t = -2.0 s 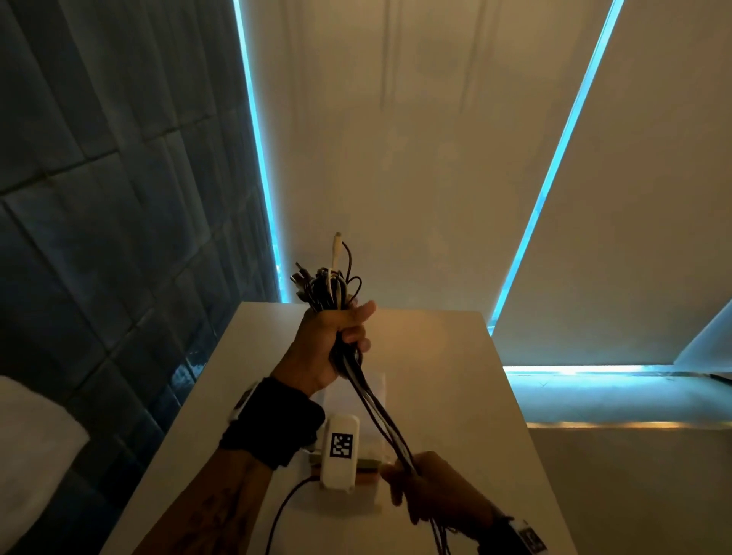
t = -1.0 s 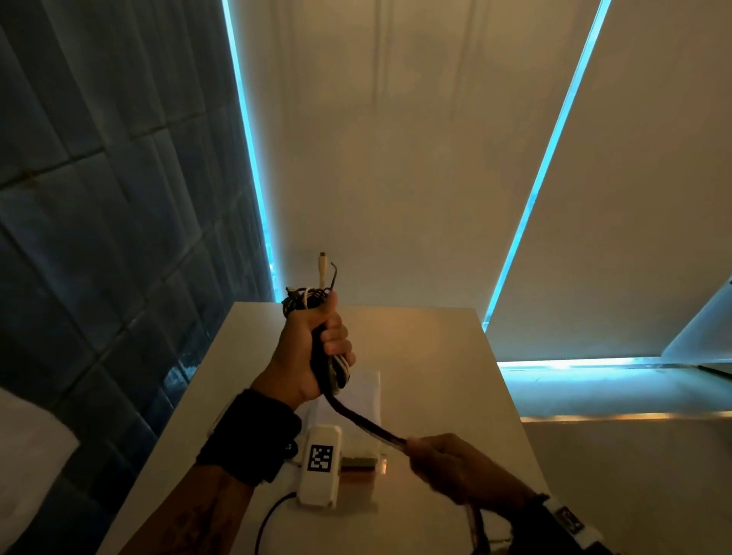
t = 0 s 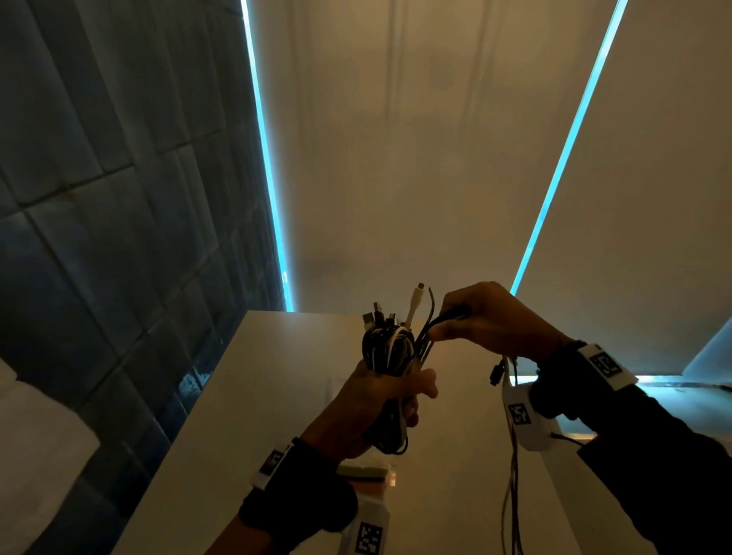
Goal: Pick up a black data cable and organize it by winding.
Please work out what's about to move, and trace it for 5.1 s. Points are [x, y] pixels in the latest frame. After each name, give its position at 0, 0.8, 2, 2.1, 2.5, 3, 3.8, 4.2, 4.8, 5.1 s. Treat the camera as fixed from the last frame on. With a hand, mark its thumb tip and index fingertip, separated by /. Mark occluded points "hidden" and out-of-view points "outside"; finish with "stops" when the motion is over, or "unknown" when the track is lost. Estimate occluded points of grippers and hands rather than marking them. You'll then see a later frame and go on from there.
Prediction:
bundle of black and white data cables: [388, 378] [377, 389] [367, 396] [362, 384] [303, 348] [330, 341] [336, 340] [328, 349] [346, 384] [370, 383]
left hand: [434, 377]/[428, 379] [414, 388]/[412, 389] [377, 343]/[390, 375] [387, 358]/[375, 381] [328, 327]/[306, 338] [362, 332]/[349, 348] [363, 319]/[359, 331] [338, 308]/[333, 327] [377, 362]/[360, 372] [403, 365]/[413, 362]
right hand: [427, 331]/[438, 329] [455, 331]/[486, 355] [367, 389]/[371, 393] [370, 398]/[368, 395] [397, 468]/[390, 469] [361, 365]/[355, 415] [361, 376]/[374, 422] [371, 433]/[384, 476] [427, 370]/[444, 386] [409, 339]/[418, 351]

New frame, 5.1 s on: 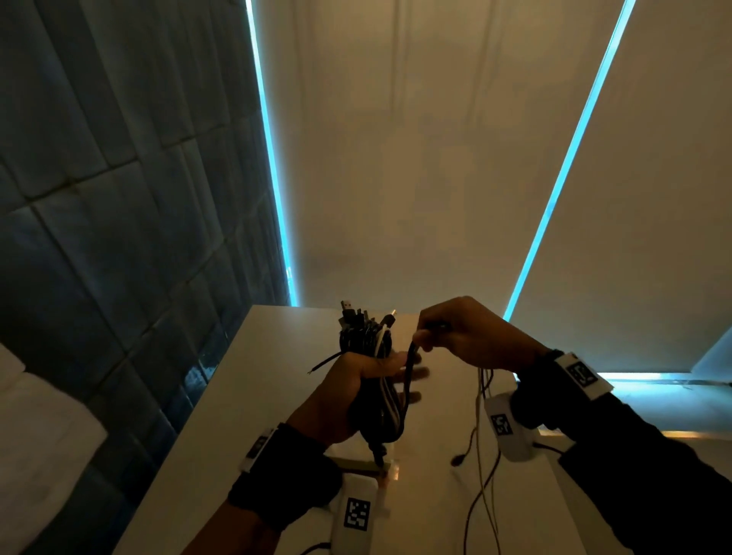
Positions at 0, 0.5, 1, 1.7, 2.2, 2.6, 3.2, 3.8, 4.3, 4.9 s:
bundle of black and white data cables: [373, 378] [371, 382] [368, 398] [379, 410] [345, 373] [309, 342] [315, 343] [328, 336] [354, 373] [378, 394]
left hand: [406, 360]/[416, 357] [404, 356]/[408, 348] [402, 381]/[404, 383] [413, 365]/[403, 381] [366, 348]/[358, 354] [324, 320]/[307, 328] [332, 313]/[330, 323] [343, 297]/[327, 318] [387, 345]/[365, 342] [409, 377]/[424, 369]
right hand: [413, 334]/[422, 346] [414, 328]/[426, 333] [426, 335]/[444, 352] [391, 309]/[398, 333] [360, 374]/[358, 374] [397, 484]/[403, 516] [397, 395]/[385, 432] [401, 448]/[410, 479] [416, 402]/[430, 426] [409, 349]/[421, 353]

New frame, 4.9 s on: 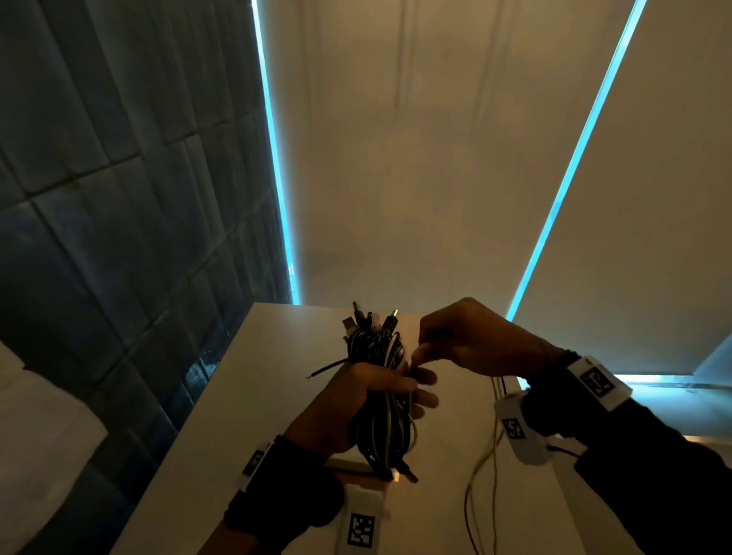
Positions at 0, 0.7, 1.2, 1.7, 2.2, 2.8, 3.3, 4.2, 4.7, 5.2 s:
bundle of black and white data cables: [381, 398] [361, 408] [353, 409] [385, 421] [360, 410] [313, 355] [324, 352] [366, 397] [367, 410] [361, 412]
left hand: [414, 382]/[429, 374] [403, 401]/[392, 398] [395, 401]/[380, 394] [431, 394]/[409, 397] [377, 343]/[403, 361] [323, 324]/[315, 339] [334, 321]/[331, 331] [401, 388]/[409, 373] [408, 395]/[415, 379] [400, 409]/[395, 398]
right hand: [413, 353]/[425, 357] [457, 344]/[473, 369] [420, 360]/[441, 388] [413, 319]/[431, 344] [363, 385]/[365, 382] [375, 446]/[369, 465] [385, 414]/[380, 445] [412, 359]/[420, 375] [426, 332]/[440, 343] [467, 287]/[463, 292]

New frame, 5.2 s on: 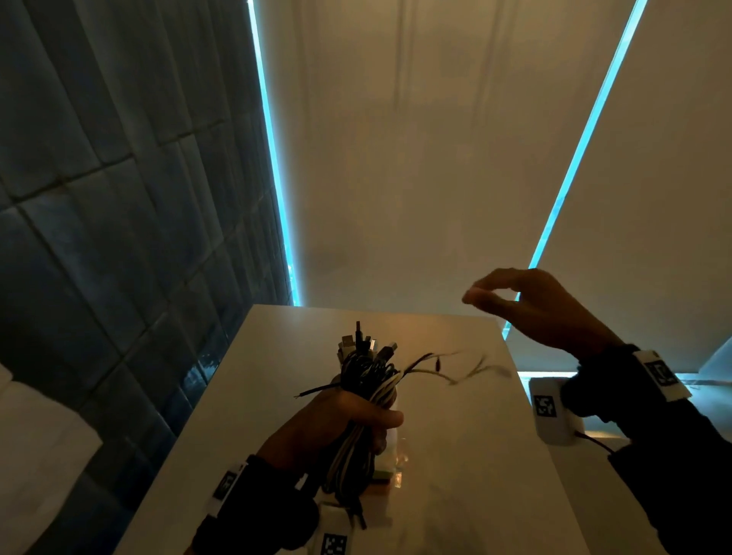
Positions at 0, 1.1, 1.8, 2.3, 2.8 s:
bundle of black and white data cables: [359, 423] [352, 414] [323, 390] [340, 400] [370, 420]
left hand: [400, 421]/[395, 408] [378, 362]/[368, 380] [342, 356]/[335, 374] [368, 379]/[366, 364] [401, 415]/[416, 404]
right hand: [469, 292]/[464, 296] [435, 364]/[423, 382] [357, 448]/[361, 455] [401, 468]/[396, 479] [393, 418]/[399, 420]

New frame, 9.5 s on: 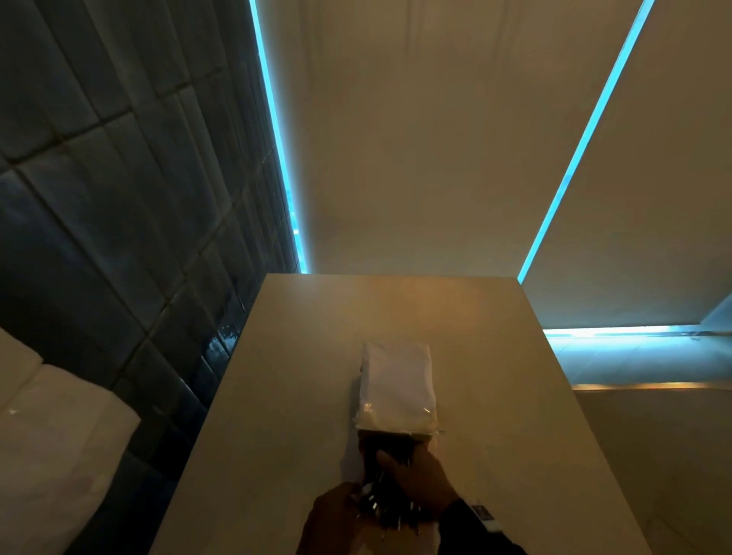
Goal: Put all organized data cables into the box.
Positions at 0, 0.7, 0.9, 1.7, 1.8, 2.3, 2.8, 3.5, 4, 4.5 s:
right hand: [382, 451]/[386, 440] [407, 455]/[413, 455] [408, 476]/[425, 477] [413, 470]/[428, 485] [416, 466]/[431, 482] [417, 450]/[418, 457] [401, 507]/[426, 509] [407, 498]/[422, 494] [410, 499]/[423, 498] [387, 468]/[395, 478]

